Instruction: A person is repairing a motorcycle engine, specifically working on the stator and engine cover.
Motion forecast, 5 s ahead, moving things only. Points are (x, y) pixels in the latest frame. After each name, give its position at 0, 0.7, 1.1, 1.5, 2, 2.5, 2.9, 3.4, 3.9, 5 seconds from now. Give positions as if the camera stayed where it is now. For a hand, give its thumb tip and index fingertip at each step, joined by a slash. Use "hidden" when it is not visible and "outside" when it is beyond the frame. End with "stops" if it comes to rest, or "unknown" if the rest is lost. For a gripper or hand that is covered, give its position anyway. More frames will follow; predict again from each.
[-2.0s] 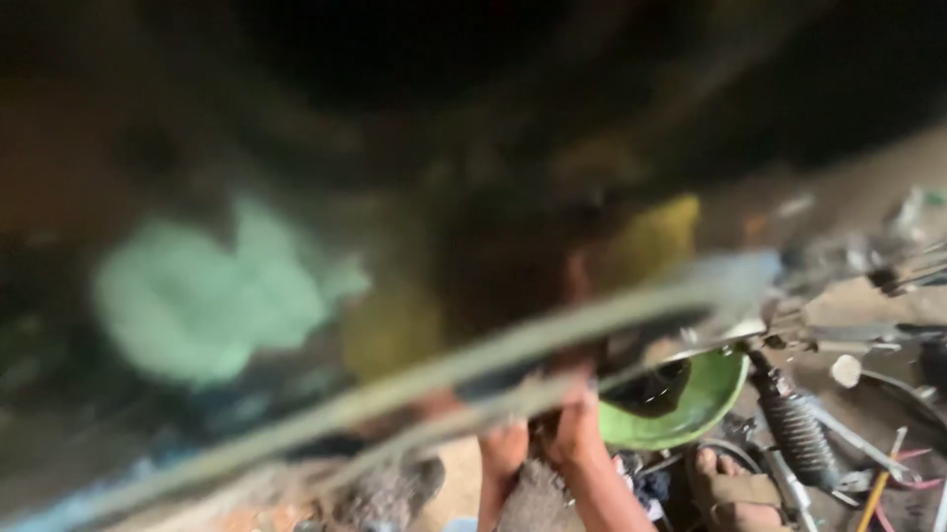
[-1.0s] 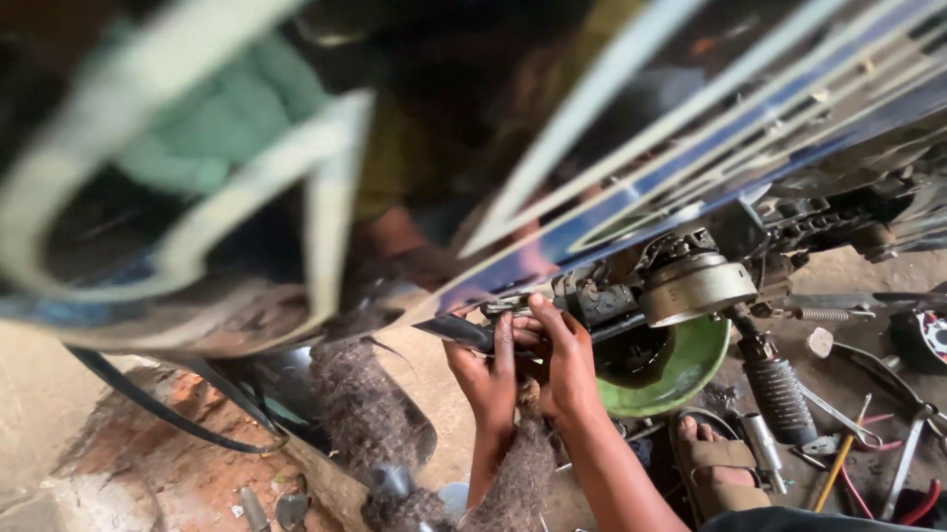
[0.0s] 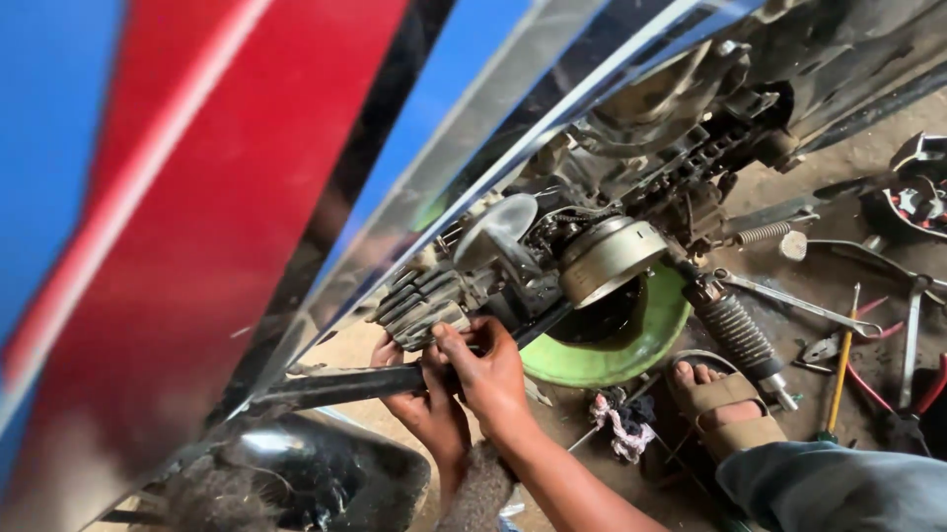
left hand: (428, 347)/(397, 333) (437, 344)/(397, 334) (442, 341)/(404, 329) (438, 342)/(403, 329) (438, 342)/(399, 328) (441, 343)/(401, 327) (446, 346)/(402, 327) (451, 326)/(406, 312) (447, 327)/(402, 317) (449, 324)/(411, 326)
right hand: (443, 329)/(456, 330) (450, 320)/(461, 326) (449, 320)/(461, 326) (442, 325)/(458, 322) (446, 319)/(460, 325) (448, 318)/(465, 321) (451, 319)/(471, 323) (470, 331)/(475, 315) (489, 326)/(486, 308) (451, 305)/(481, 305)

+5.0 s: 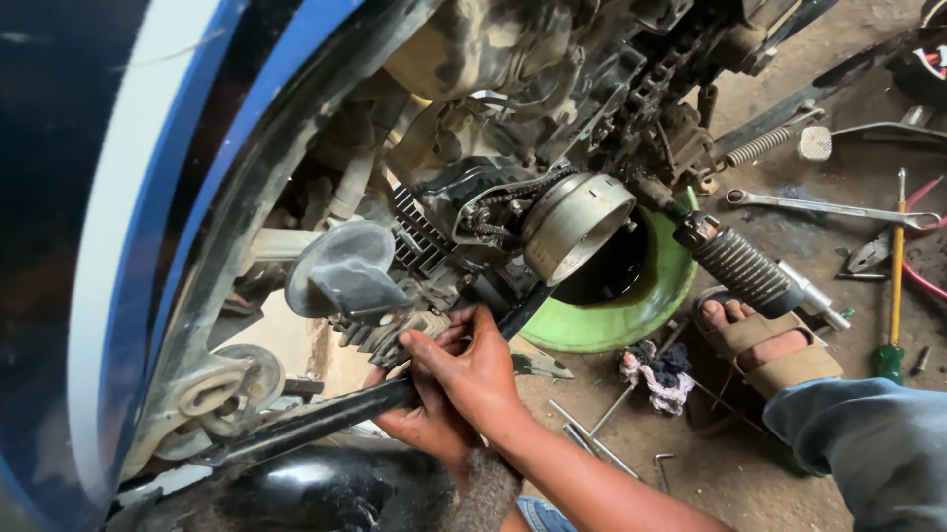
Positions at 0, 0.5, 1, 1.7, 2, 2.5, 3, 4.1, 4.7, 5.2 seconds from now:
left hand: (418, 356)/(384, 365) (420, 352)/(383, 360) (420, 363)/(373, 366) (424, 365)/(374, 361) (425, 364)/(375, 360) (426, 361)/(377, 361) (428, 358)/(383, 358) (407, 362)/(380, 360) (400, 348)/(378, 343) (408, 348)/(410, 335)
right hand: (410, 339)/(449, 325) (413, 339)/(449, 325) (436, 342)/(452, 317) (452, 343)/(462, 331) (448, 339)/(458, 336) (447, 340)/(453, 335) (409, 343)/(437, 337) (403, 344)/(420, 341) (412, 333)/(448, 320) (424, 321)/(457, 300)

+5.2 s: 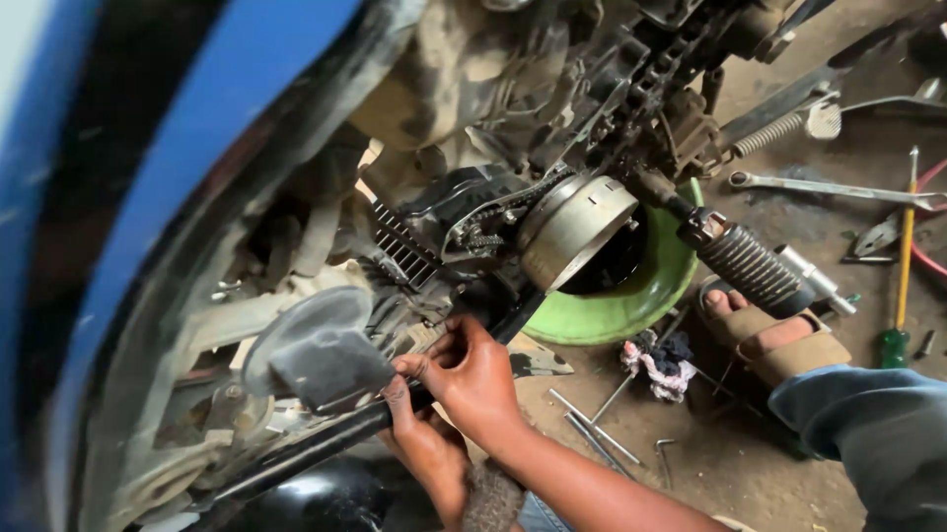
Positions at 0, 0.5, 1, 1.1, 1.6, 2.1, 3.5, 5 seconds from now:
left hand: (391, 382)/(395, 364) (388, 373)/(399, 364) (392, 375)/(382, 370) (393, 375)/(381, 370) (384, 376)/(393, 361) (376, 371)/(380, 362) (382, 371)/(377, 358) (394, 360)/(377, 359)
right hand: (404, 358)/(439, 330) (411, 354)/(445, 330) (409, 354)/(448, 333) (409, 357)/(448, 333) (410, 357)/(450, 342) (463, 329)/(446, 327) (397, 344)/(447, 346) (405, 339)/(434, 338)

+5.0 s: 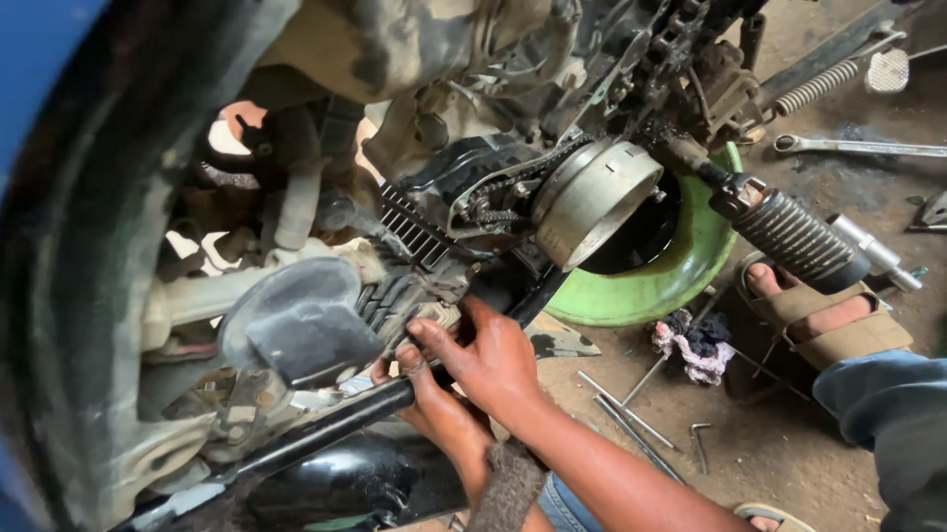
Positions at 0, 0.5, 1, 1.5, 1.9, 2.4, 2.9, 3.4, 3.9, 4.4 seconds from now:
left hand: (406, 347)/(391, 345) (411, 353)/(398, 356) (410, 352)/(388, 347) (420, 354)/(391, 359) (431, 356)/(400, 369) (426, 354)/(401, 368) stops
right hand: (415, 326)/(447, 324) (418, 332)/(454, 329) (441, 334)/(452, 333) (446, 332)/(447, 334) (449, 338)/(455, 336) (464, 333)/(457, 335) (474, 336)/(469, 338) (472, 351)/(476, 348) (471, 352)/(479, 352) (479, 340)/(472, 337)

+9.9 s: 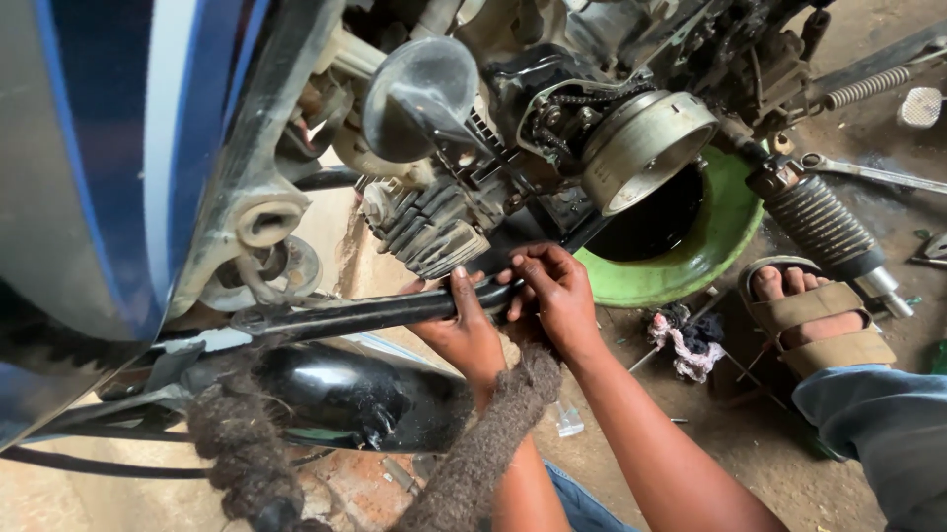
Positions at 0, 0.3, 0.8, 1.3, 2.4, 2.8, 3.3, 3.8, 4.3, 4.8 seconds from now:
left hand: (458, 273)/(421, 280) (459, 275)/(426, 283) (444, 286)/(424, 274) (435, 265)/(426, 260) (411, 281)/(419, 275) (401, 283)/(400, 277) (412, 282)/(400, 270) (416, 285)/(386, 272) (416, 285)/(391, 270) (415, 282)/(393, 268)
right hand: (521, 260)/(515, 260) (520, 260)/(514, 260) (458, 246)/(479, 262) (459, 241)/(483, 255) (705, 222)/(771, 138) (721, 213)/(746, 154) (719, 182)/(740, 110) (714, 159)/(735, 95) (701, 170)/(736, 83) (699, 169)/(742, 83)

